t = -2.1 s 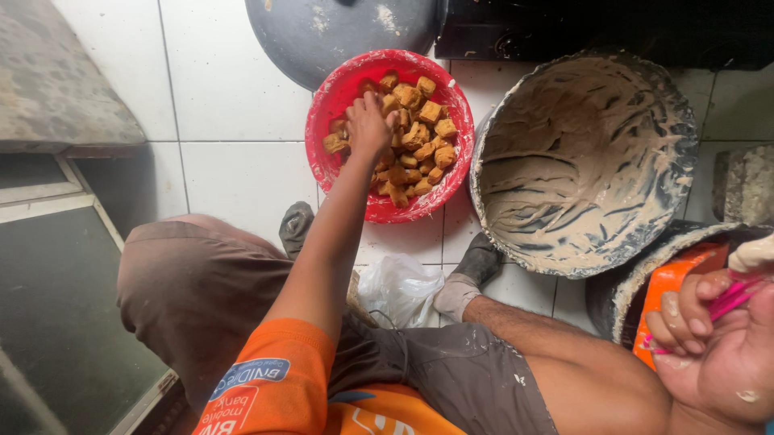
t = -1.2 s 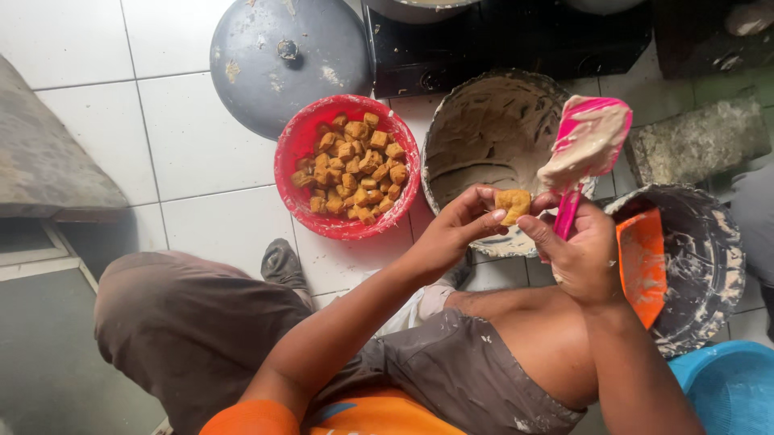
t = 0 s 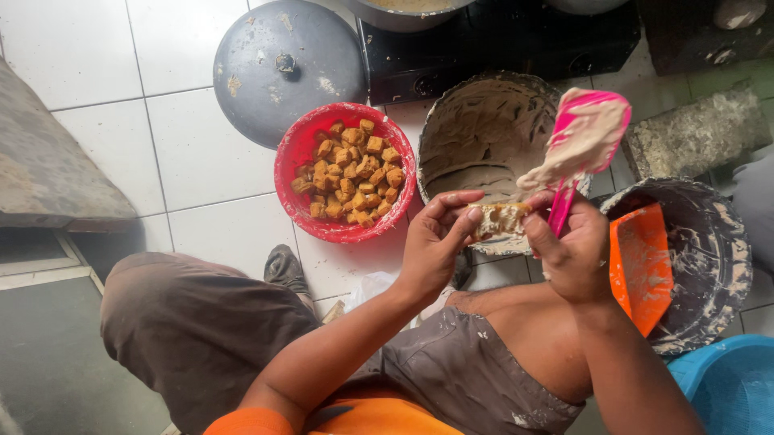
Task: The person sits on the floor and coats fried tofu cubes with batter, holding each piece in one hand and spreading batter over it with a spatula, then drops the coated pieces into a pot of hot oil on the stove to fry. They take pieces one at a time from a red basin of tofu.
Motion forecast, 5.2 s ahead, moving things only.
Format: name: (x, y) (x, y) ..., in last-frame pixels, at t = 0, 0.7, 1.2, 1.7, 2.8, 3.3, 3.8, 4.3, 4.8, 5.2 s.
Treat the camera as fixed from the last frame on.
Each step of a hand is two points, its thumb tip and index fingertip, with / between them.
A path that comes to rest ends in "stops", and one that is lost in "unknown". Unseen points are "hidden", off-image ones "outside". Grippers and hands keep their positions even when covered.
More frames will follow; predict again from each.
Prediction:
pink spatula: (573, 164) (547, 177) (546, 178) (534, 181) (590, 153) (528, 201) (466, 246) (503, 228) (584, 156) (608, 170)
fried tofu cube: (499, 220) (506, 184) (490, 171) (448, 158) hidden hidden hidden hidden hidden hidden
fried tofu cube: hidden hidden hidden hidden hidden hidden hidden hidden (476, 181) (538, 205)
left hand: (476, 214)/(482, 197) (503, 184)/(507, 167) (467, 192)/(491, 146) (471, 168)/(468, 146) (360, 116)/(351, 107) (330, 231)/(324, 208) (337, 230)/(331, 226) (342, 224)/(341, 217) (477, 181)/(472, 167) (530, 201)/(536, 189)
right hand: (524, 219)/(528, 208) (555, 199)/(525, 212) (544, 200)/(551, 201) (539, 202)/(558, 203) (601, 173)/(563, 185) (539, 214)/(534, 203) (473, 249)/(469, 246) (513, 238)/(503, 238) (551, 197)/(565, 193) (567, 210)/(572, 203)

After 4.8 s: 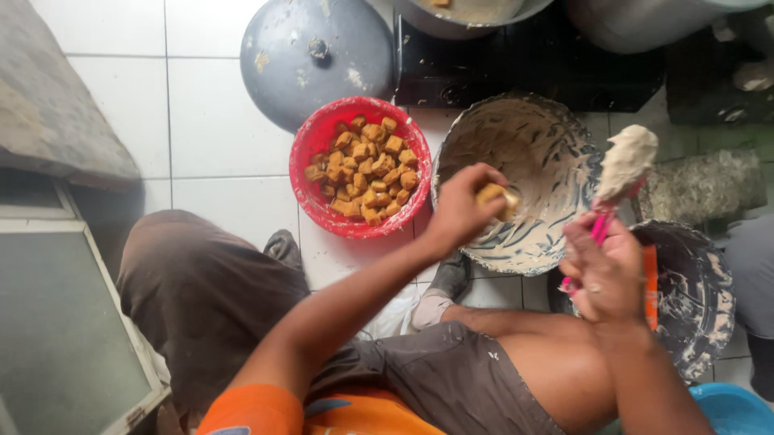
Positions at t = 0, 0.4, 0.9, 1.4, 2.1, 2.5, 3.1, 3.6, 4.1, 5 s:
pink spatula: (613, 193) (636, 211) (606, 215) (573, 222) (582, 223) (578, 224) (640, 202) (647, 202) (641, 190) (473, 265)
fried tofu cube: (498, 199) (562, 233) (534, 208) (536, 208) (526, 199) (490, 168) (485, 153) (438, 10) hidden hidden
left hand: (499, 199)/(497, 185) (557, 228)/(563, 218) (519, 207)/(531, 211) (513, 210)/(536, 188) (528, 223)/(523, 177) (492, 175)/(507, 138) (482, 174)/(484, 140) (423, 54)/(406, 50) (366, 201)/(353, 177) (358, 239)/(351, 214)
right hand: (574, 227)/(587, 225) (589, 243)/(594, 236) (581, 241)/(563, 245) (578, 239)/(567, 235) (575, 238)/(594, 239) (571, 238)/(581, 234) (642, 225)/(613, 235) (649, 222)/(619, 233) (629, 217)/(614, 207) (485, 270)/(473, 261)

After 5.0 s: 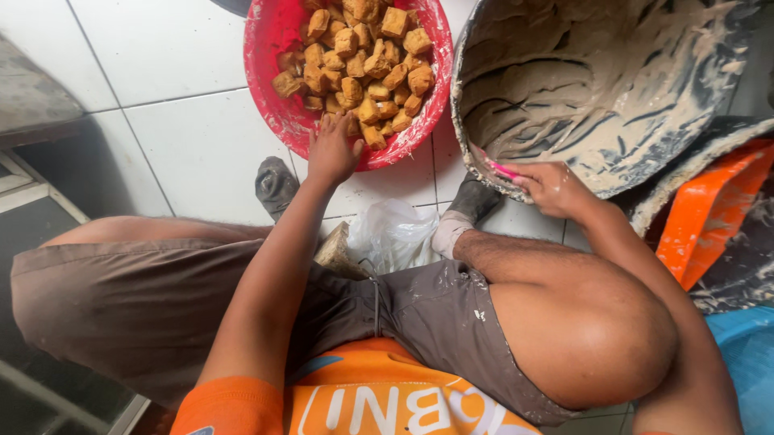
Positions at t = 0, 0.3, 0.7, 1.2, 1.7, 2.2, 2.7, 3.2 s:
pink spatula: (502, 172) (510, 172) (760, 103) (714, 170) (686, 175) (657, 200) (649, 180) (585, 190)
fried tofu cube: hidden hidden hidden (587, 214) (564, 175) (610, 220) (515, 148) (538, 236)
left hand: (358, 143)/(346, 111) (353, 130)/(348, 118) (376, 98)/(375, 78) (584, 227)/(578, 192) (561, 163)/(542, 172) (567, 260)/(547, 84) (536, 171)/(464, 34) (535, 231)/(515, 94)
right hand: (517, 178)/(504, 165) (531, 195)/(518, 176) (729, 167)/(718, 172) (597, 230)/(625, 208) (637, 218)/(597, 212) (650, 235)/(647, 205) (646, 226)/(672, 213) (592, 250)/(567, 232)

